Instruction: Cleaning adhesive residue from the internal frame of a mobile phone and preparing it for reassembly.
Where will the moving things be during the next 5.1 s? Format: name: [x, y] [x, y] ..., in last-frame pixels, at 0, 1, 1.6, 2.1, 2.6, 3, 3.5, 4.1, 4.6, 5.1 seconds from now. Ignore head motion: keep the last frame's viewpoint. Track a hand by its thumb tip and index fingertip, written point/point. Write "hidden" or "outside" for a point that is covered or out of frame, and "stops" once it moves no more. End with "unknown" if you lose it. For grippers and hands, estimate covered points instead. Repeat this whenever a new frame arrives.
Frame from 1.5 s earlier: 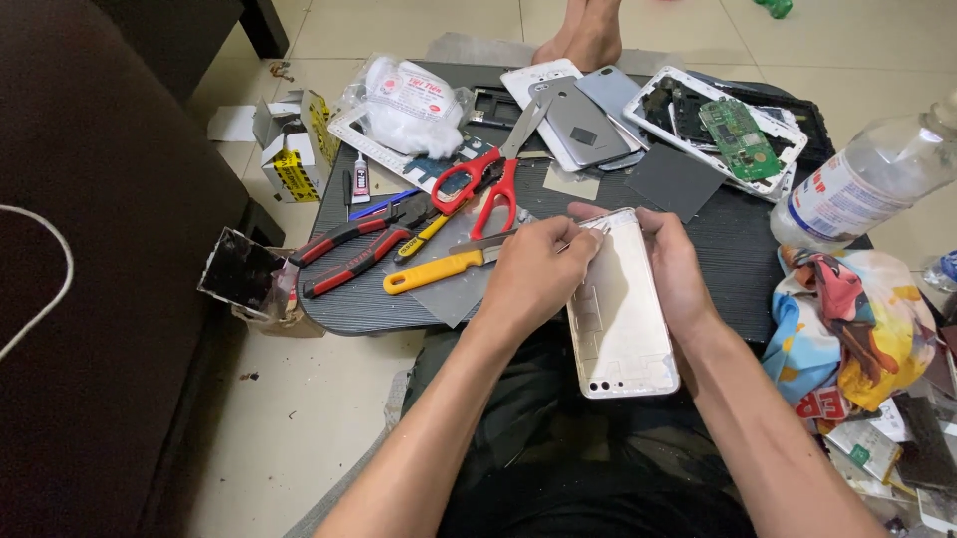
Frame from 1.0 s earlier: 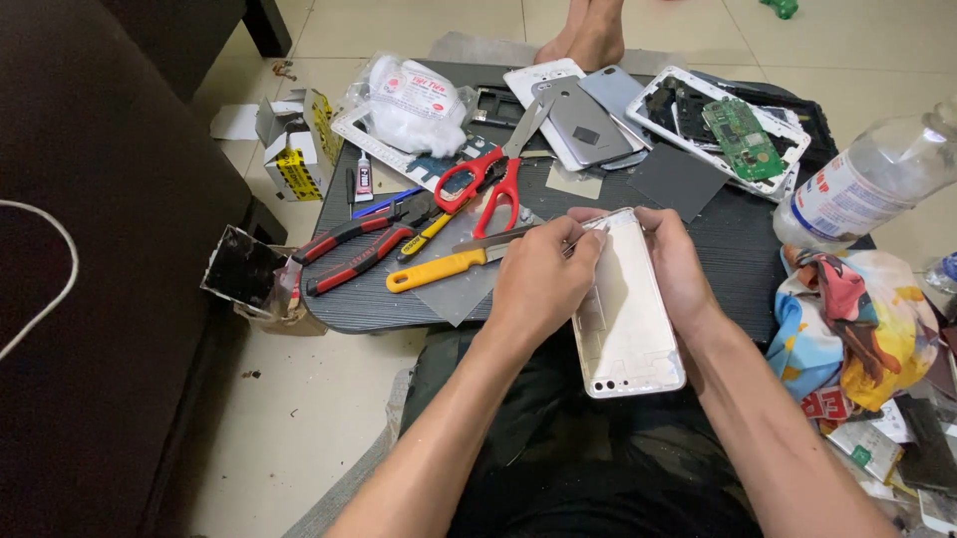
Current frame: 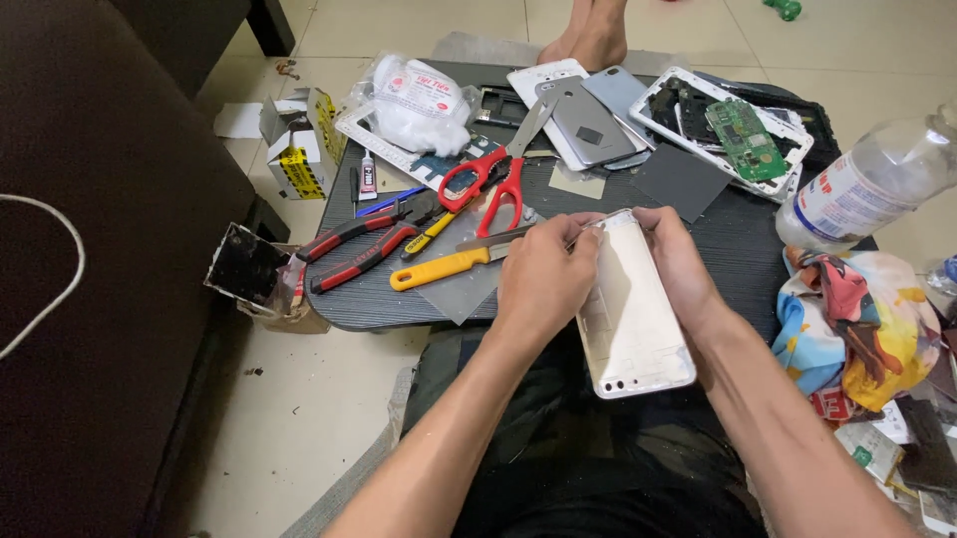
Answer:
white phone back housing: [632, 305] [631, 302] [665, 300] [644, 286] [666, 276] [632, 309] [643, 309] [641, 304] stops
thin metal tweezers: hidden hidden [584, 224] [530, 226] [528, 225] [534, 229] [535, 246] hidden hidden hidden
left hand: [601, 234]/[598, 248] [587, 231]/[581, 236] [586, 233]/[578, 225] [533, 235]/[523, 230] [534, 232]/[519, 231] [537, 238]/[526, 235] [556, 247]/[538, 251] [566, 276]/[548, 279] [568, 272]/[551, 273] [568, 269]/[558, 265]
right hand: [643, 205]/[617, 236] [638, 199]/[610, 232] [643, 211]/[626, 229] [616, 250]/[635, 213] [616, 302]/[668, 223] [593, 319]/[621, 228] [575, 340]/[600, 264] [571, 319]/[593, 253] stops

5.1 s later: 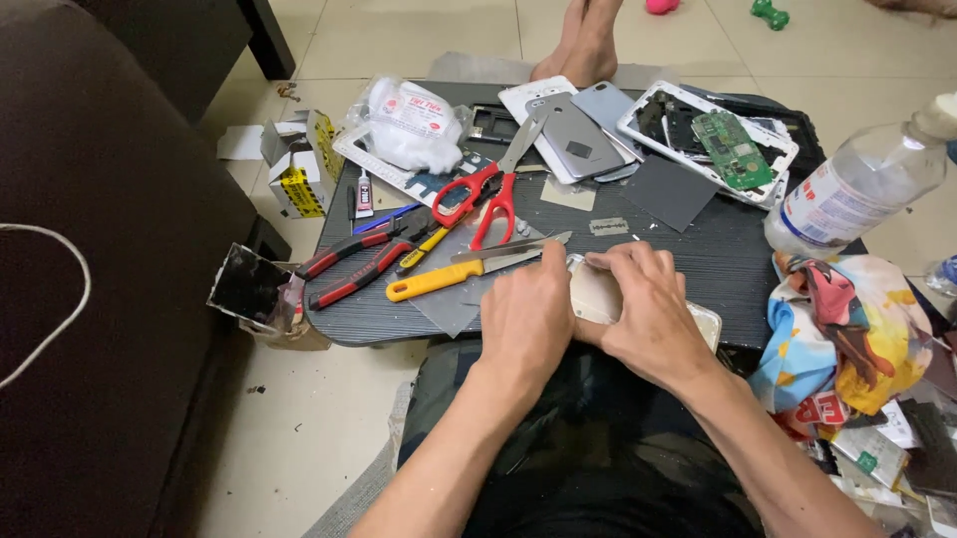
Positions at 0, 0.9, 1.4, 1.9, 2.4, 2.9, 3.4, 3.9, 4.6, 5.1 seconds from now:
left hand: [562, 280]/[552, 276] [566, 276]/[553, 265] [568, 266]/[549, 264] [561, 276]/[542, 270] [564, 273]/[547, 268] [568, 270]/[550, 261] [562, 270]/[540, 269] [558, 259]/[546, 247] [564, 267]/[547, 269] [564, 267]/[548, 261]

